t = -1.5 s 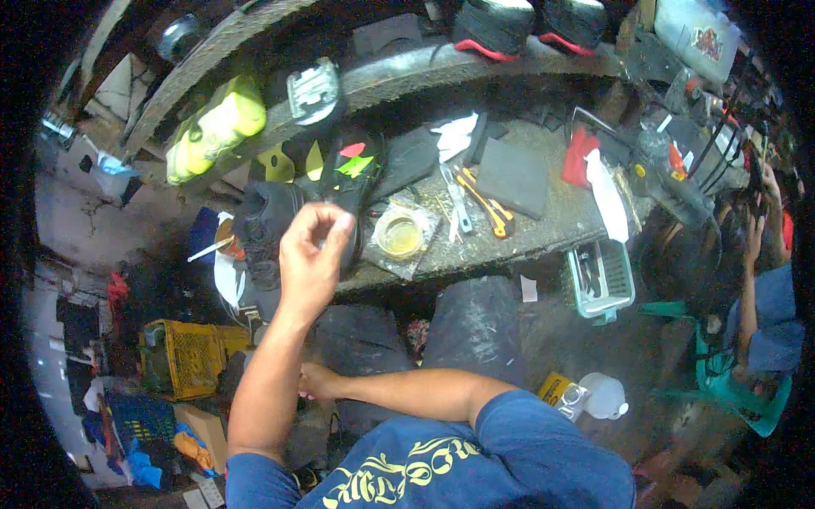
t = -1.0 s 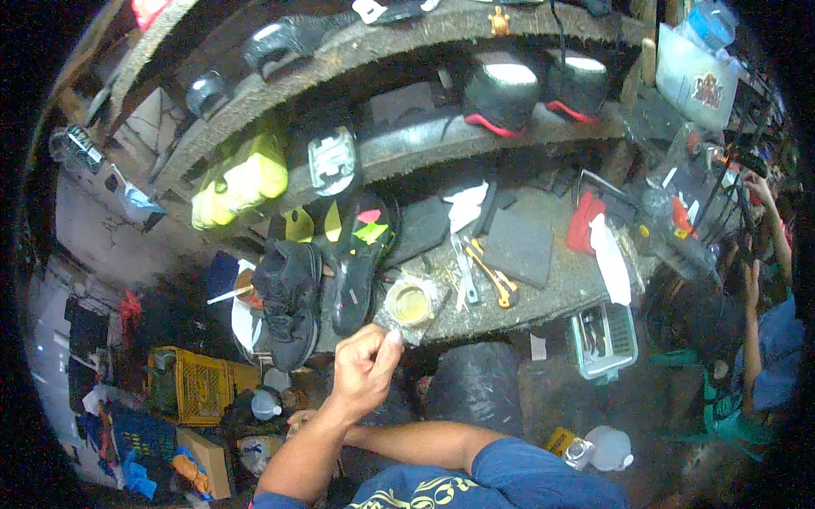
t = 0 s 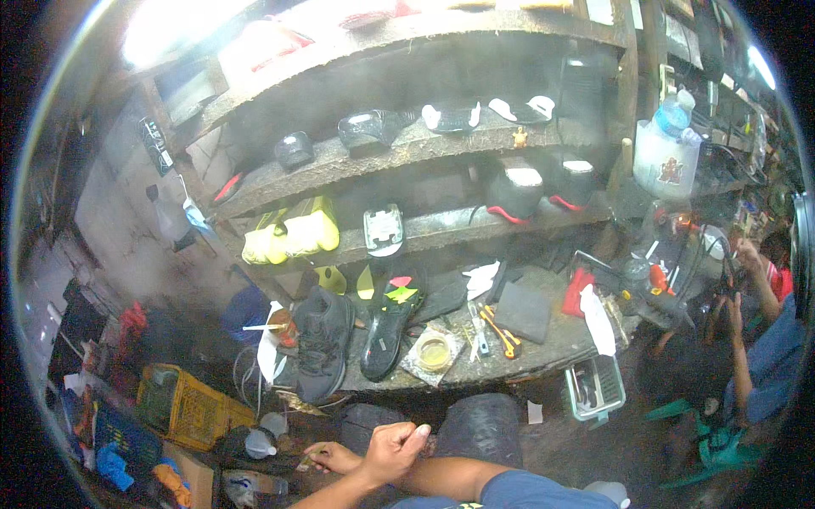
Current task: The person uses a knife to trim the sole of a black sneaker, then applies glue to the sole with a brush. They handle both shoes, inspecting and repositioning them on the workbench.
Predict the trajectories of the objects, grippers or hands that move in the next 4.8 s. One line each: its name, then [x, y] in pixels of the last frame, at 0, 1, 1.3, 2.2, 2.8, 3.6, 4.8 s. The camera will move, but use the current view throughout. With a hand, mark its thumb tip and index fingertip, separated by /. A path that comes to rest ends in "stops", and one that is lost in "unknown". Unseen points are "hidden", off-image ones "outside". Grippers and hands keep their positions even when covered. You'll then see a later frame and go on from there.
black sneaker with grey stripe: [586, 84] [586, 84] [586, 84] [586, 84] [571, 89] [359, 167] [355, 508]
yellow-green glue brush: [306, 463] [311, 463] [314, 465] [312, 462] [298, 460] [301, 458] [310, 437]
left hand: [423, 429]/[408, 445] [403, 464]/[389, 468] [396, 460]/[381, 457] [387, 448]/[370, 447] [631, 111]/[559, 60] [393, 223]/[348, 147] [312, 482]/[320, 471]
right hand: [306, 455]/[300, 454] [313, 456]/[310, 456] [316, 460]/[312, 456] [310, 455]/[309, 453] [297, 452]/[292, 451] [299, 454]/[295, 453] [309, 433]/[306, 433]

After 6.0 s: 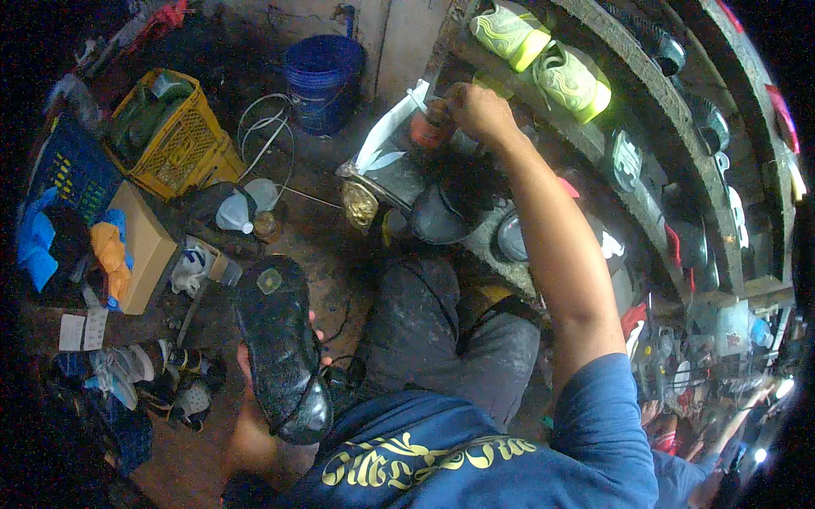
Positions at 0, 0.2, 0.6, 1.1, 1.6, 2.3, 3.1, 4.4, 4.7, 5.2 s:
black sneaker with grey stripe: [283, 346] [280, 340] [283, 324] [260, 288] [251, 296] [281, 321] [292, 325] [305, 326] [312, 329] [315, 332]
yellow-green glue brush: [443, 104] [445, 106] [458, 101] [469, 107] [468, 102] [417, 245] [439, 265] [469, 267] [479, 273] [482, 292]
left hand: [232, 331]/[297, 302] [221, 332]/[284, 296] [245, 330]/[269, 280] [275, 305]/[211, 238] [261, 348]/[223, 262] [272, 378]/[257, 283] [281, 383]/[267, 286] [307, 389]/[276, 284] [313, 395]/[284, 289] [319, 396]/[283, 286]
right hand: [449, 102]/[451, 102] [454, 103]/[458, 101] [471, 98]/[476, 91] [482, 93]/[489, 89] [490, 102]/[477, 96] [431, 246]/[425, 215] [445, 267]/[440, 239] [481, 270]/[477, 240] [489, 278]/[488, 245] [489, 295]/[490, 268]

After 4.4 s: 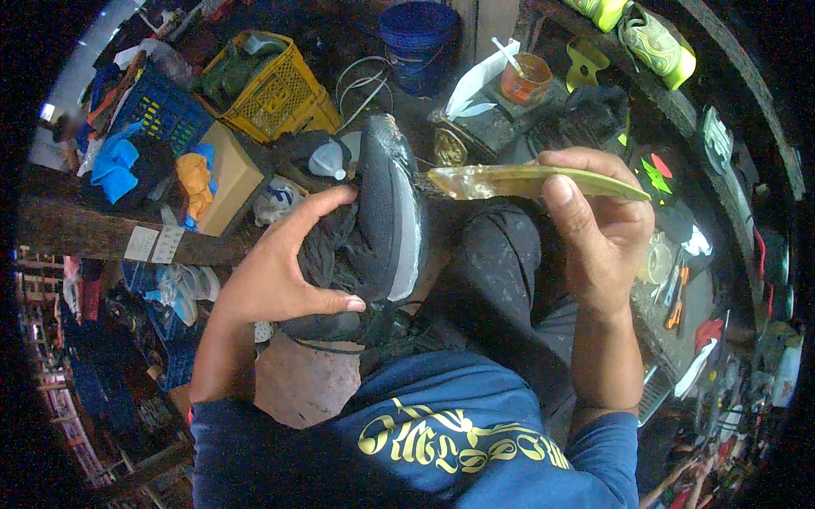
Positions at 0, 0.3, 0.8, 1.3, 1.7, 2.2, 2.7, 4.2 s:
yellow-green glue brush: [535, 182] [544, 188] [547, 212] [545, 226] [540, 235] [537, 241] [536, 252] [533, 261]
left hand: [352, 305]/[344, 193] [356, 313]/[350, 197] [361, 314]/[348, 192] [366, 311]/[348, 189] [371, 306]/[347, 184] [379, 299]/[344, 176] [386, 294]/[347, 171] [383, 284]/[334, 170]
right hand: [547, 184]/[546, 156] [554, 192]/[556, 160] [554, 216]/[557, 187] [552, 231]/[557, 202] [542, 244]/[551, 217] [537, 252]/[546, 226] [536, 265]/[543, 241] [533, 270]/[547, 244]

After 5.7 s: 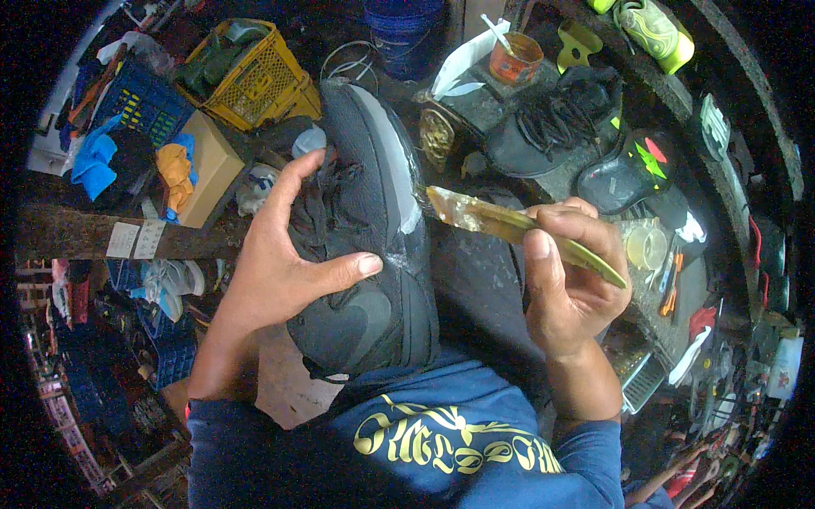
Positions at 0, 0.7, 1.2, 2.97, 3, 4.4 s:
black sneaker with grey stripe: [367, 232] [362, 226] hidden [355, 229] [356, 229] [350, 244]
yellow-green glue brush: [522, 229] [493, 260] [471, 271] [503, 263] [509, 259] [547, 242]
right hand: [522, 236]/[541, 215] [487, 275]/[505, 263] [488, 284]/[487, 280] [503, 277]/[514, 260] [507, 273]/[518, 256] [583, 242]/[574, 226]

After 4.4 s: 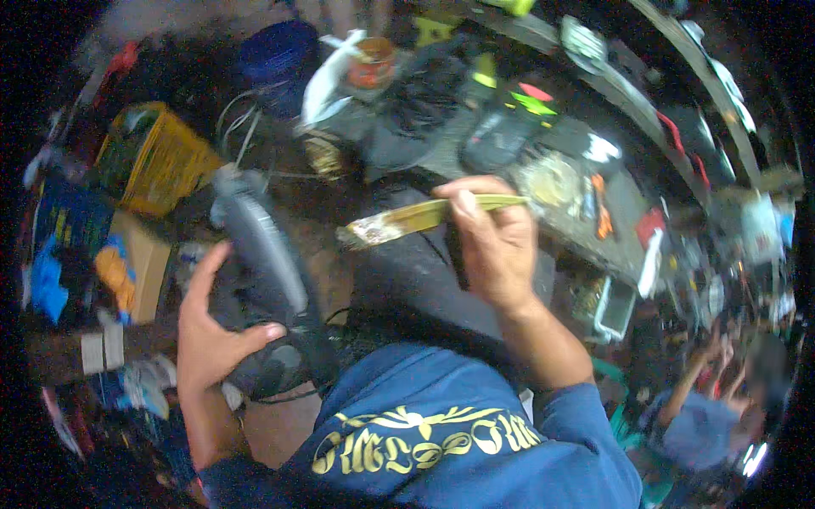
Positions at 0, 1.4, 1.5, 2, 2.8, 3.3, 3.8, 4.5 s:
black sneaker with grey stripe: [265, 286] [323, 237] [323, 240] [283, 275] [437, 275] [457, 288] [462, 289] hidden
black sneaker with grey stripe: [418, 104] [418, 104] [418, 104] [417, 107] [529, 257] [537, 268] stops
yellow-green glue brush: [430, 216] [604, 208] stops
left hand: [273, 331]/[224, 246] [303, 234]/[241, 186] [306, 245]/[242, 192] [273, 276]/[204, 224] [442, 298]/[403, 196] [462, 320]/[437, 216] [462, 319]/[438, 218] unknown
right hand: [459, 202]/[447, 192] [664, 166]/[657, 160] [614, 158]/[609, 149] [472, 82]/[456, 50] [571, 291]/[577, 279] [565, 313]/[582, 301] [568, 317]/[589, 302] [566, 320]/[586, 306]

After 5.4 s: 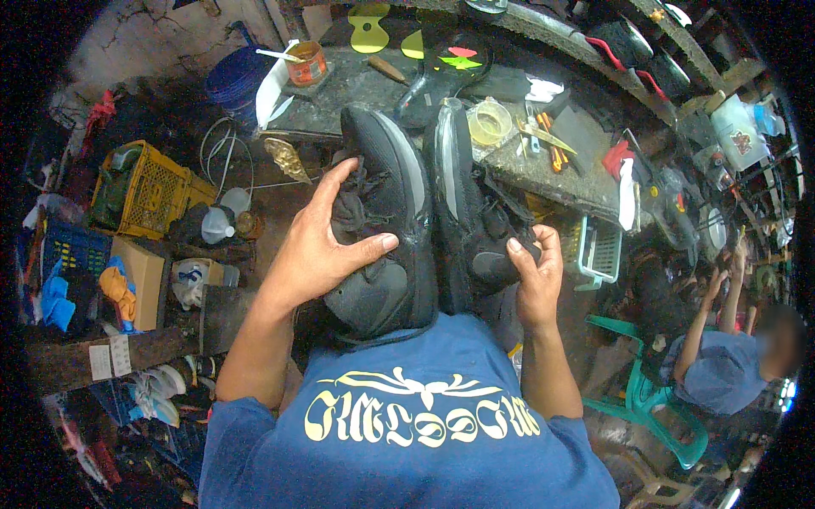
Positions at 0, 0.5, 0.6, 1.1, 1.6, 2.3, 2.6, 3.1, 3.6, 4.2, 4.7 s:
black sneaker with grey stripe: [382, 227] [381, 226] [381, 226] [380, 224] [378, 224] [375, 225] [288, 220] [299, 216] [317, 224] [331, 223] [288, 219]
black sneaker with grey stripe: [479, 214] [478, 213] [478, 211] [476, 210] [477, 208] [476, 208] [443, 191] [451, 204] [486, 210] [504, 221] [458, 179]
right hand: [510, 245]/[526, 231] [512, 244]/[529, 232] [511, 244]/[529, 231] [509, 243]/[528, 230] [512, 246]/[531, 232] [509, 246]/[530, 230] [481, 220]/[501, 205] [498, 229]/[509, 215] [515, 255]/[534, 238] [522, 265]/[547, 252] [489, 208]/[506, 195]

